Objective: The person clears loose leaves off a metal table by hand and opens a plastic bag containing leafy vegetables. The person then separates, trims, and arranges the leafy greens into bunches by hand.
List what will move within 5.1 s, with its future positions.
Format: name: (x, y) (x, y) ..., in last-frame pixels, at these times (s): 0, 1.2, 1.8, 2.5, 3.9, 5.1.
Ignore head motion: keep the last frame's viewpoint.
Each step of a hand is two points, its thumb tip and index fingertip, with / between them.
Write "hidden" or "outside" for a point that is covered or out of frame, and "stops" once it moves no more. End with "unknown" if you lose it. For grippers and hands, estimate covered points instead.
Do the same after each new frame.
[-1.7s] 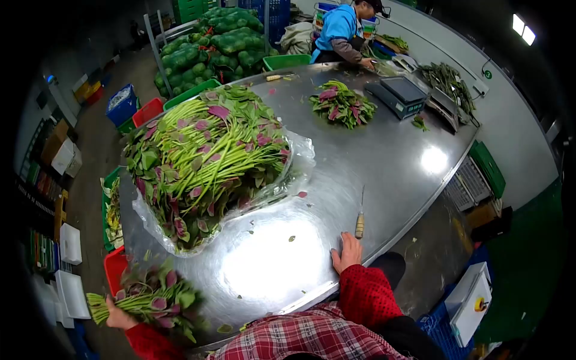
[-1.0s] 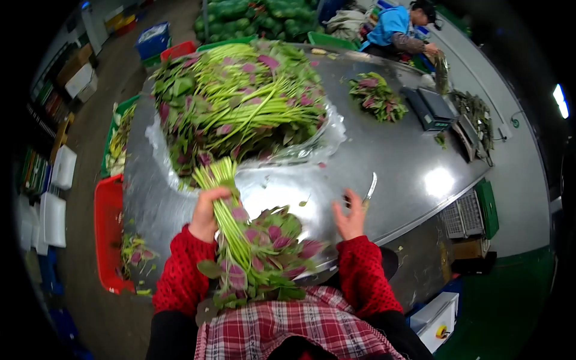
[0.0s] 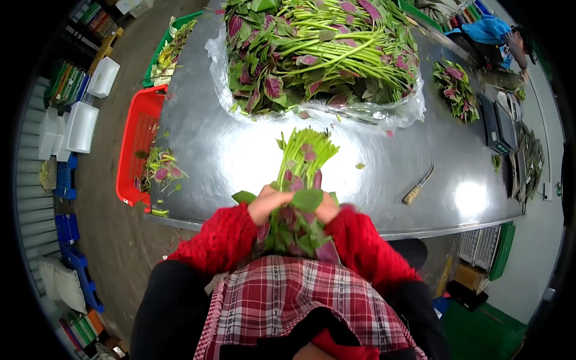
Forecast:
bunch of amaranth greens: (299, 193) (306, 191) (256, 176) (248, 217) (264, 225) (266, 226)
left hand: (299, 193)/(297, 196) (294, 198)/(298, 192) (238, 194)/(260, 167) (222, 242)/(240, 210) (262, 249)/(272, 209) (253, 253)/(266, 222)
right hand: (297, 204)/(295, 193) (306, 195)/(301, 186) (244, 201)/(234, 179) (329, 213)/(328, 210) (364, 193)/(360, 188) (327, 186)/(333, 178)

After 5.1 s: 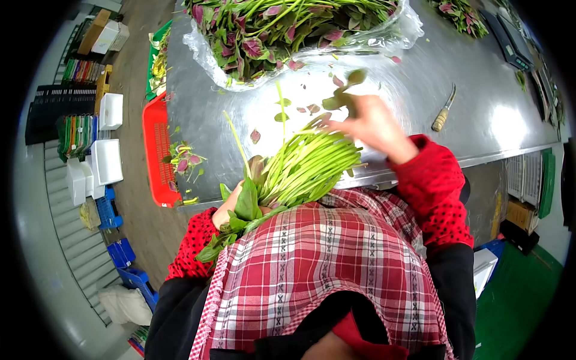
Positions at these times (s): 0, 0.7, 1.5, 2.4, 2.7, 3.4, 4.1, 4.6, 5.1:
bunch of amaranth greens: (281, 182) (267, 171) (270, 181) (287, 187) (288, 198) (282, 201) (287, 165) (283, 117) (289, 119)
left hand: (272, 213)/(280, 178) (259, 205)/(259, 173) (259, 202)/(262, 173) (260, 221)/(271, 193) (270, 215)/(279, 199) (273, 218)/(279, 205) (217, 187)/(207, 194) (302, 162)/(310, 158) (308, 162)/(312, 150)
right hand: (329, 119)/(336, 112) (348, 132)/(342, 129) (323, 134)/(318, 126) (368, 171)/(363, 172) (356, 123)/(349, 102) (239, 163)/(219, 128) (349, 205)/(333, 188) (308, 181)/(306, 160) (312, 173)/(312, 156)

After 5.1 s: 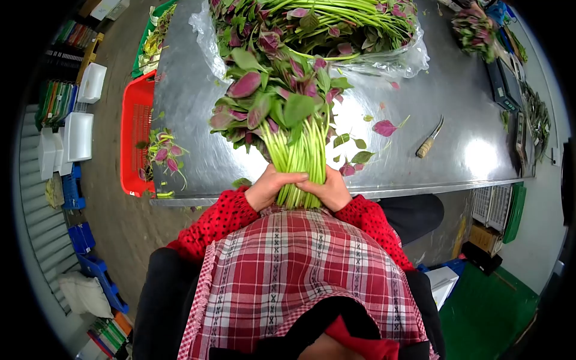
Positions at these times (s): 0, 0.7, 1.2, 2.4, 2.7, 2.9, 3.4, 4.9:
bunch of amaranth greens: (288, 126) (281, 129) (253, 121) (281, 53) (250, 139) (141, 131) (164, 84) (375, 89)
small bunch of amaranth greens: hidden hidden (313, 108) (417, 106) (315, 164) (243, 89) (312, 84) (477, 94)
left hand: (301, 172)/(305, 160) (305, 176)/(307, 160) (277, 174)/(277, 158) (313, 141)/(312, 134) (183, 172)/(184, 167) (112, 178)/(115, 172) (178, 97)/(184, 99) (397, 128)/(390, 123)
right hand: (303, 183)/(304, 165) (314, 181)/(312, 167) (330, 163)/(329, 163) (405, 154)/(403, 159) (314, 213)/(318, 214) (310, 150)/(311, 146) (382, 133)/(382, 131) (430, 108)/(421, 101)

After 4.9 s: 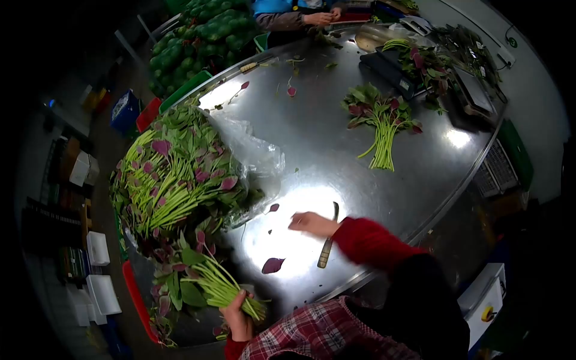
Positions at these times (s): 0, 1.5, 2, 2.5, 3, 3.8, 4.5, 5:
bunch of amaranth greens: (203, 279) (173, 319) (140, 322) (142, 307) (149, 302) (173, 313) (167, 319) (168, 315)
left hand: (240, 291)/(236, 288) (226, 313)/(227, 310) (146, 327)/(155, 327) (133, 310)/(141, 314) (145, 307)/(151, 308) (236, 317)/(242, 311) (207, 311)/(206, 310) (218, 317)/(218, 318)
right hand: (290, 230)/(289, 220) (239, 314)/(235, 310) (202, 291)/(201, 290) (175, 279)/(179, 278) (199, 281)/(204, 282) (239, 332)/(234, 323) (238, 331)/(235, 327) (241, 332)/(238, 326)

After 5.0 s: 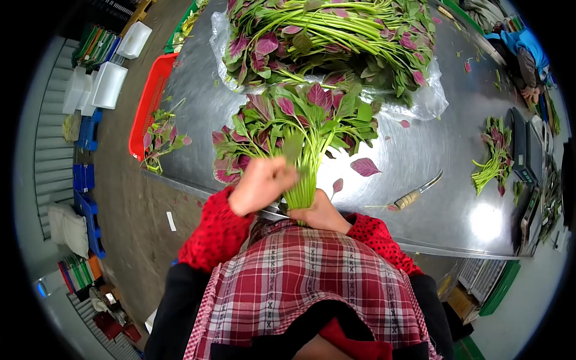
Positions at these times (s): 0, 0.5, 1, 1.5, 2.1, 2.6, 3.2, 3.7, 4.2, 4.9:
bunch of amaranth greens: (299, 139) (295, 139) (298, 136) (307, 130) (522, 126) (495, 152) stops
left hand: (292, 181)/(289, 181) (300, 142)/(299, 132) (293, 138)/(291, 124) (250, 178)/(254, 150) (296, 201)/(301, 180) (363, 174)/(370, 158) (311, 143)/(311, 140) (314, 35)/outside (316, 48)/(341, 16) (312, 51)/(324, 32)
right hand: (292, 213)/(292, 205) (288, 213)/(286, 199) (290, 212)/(286, 192) (323, 196)/(316, 180) (521, 157)/(521, 152) (482, 158)/(487, 166) (375, 174)/(382, 161) (329, 148)/(334, 141) (336, 146)/(338, 144) (336, 146)/(338, 145)

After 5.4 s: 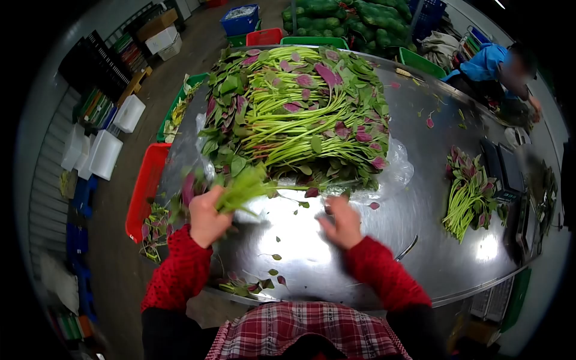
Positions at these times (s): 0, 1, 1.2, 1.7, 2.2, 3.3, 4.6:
bunch of amaranth greens: (216, 196) (294, 214) (293, 224) (250, 258) (250, 224) (262, 215) (253, 224)
curved knife with wooden handle: (406, 249) (406, 249) (406, 249) (406, 249) (406, 249) (354, 257) (321, 258)
left hand: (232, 202)/(229, 196) (291, 206)/(296, 192) (284, 213)/(296, 199) (230, 255)/(234, 236) (282, 240)/(284, 226) (296, 239)/(299, 217) (290, 228)/(290, 220)
right hand: (319, 221)/(326, 202) (302, 219)/(311, 194) (292, 241)/(299, 199) (316, 198)/(320, 192) (321, 221)/(320, 214) (348, 258)/(349, 252) (310, 263)/(313, 260)

